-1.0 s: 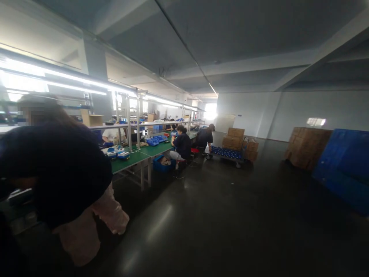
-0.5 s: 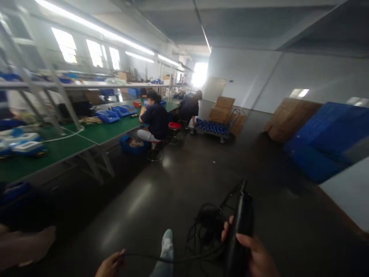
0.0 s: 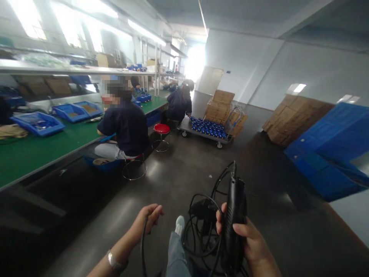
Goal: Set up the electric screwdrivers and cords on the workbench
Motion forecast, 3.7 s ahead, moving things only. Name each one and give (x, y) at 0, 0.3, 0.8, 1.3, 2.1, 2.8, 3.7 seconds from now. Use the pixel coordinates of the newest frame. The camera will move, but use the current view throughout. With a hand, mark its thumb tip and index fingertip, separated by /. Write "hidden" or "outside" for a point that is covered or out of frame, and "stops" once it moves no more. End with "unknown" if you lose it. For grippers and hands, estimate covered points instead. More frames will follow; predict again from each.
black electric screwdriver with cord: (234, 223) (212, 165) (190, 129) (175, 115) (124, 107) (106, 114) (111, 125)
black power adapter with cord: (203, 214) (196, 142) (179, 107) (168, 97) (131, 89) (118, 98) (121, 109)
left hand: (162, 204)/(161, 214) (177, 146)/(177, 154) (180, 112)/(178, 107) (169, 97)/(168, 97) (129, 84)/(126, 87) (114, 93)/(113, 96) (116, 102)/(115, 104)
right hand: (235, 224)/(225, 208) (209, 134)/(204, 133) (186, 99)/(183, 101) (174, 87)/(171, 89) (128, 77)/(127, 78) (110, 89)/(110, 89) (112, 93)/(111, 92)

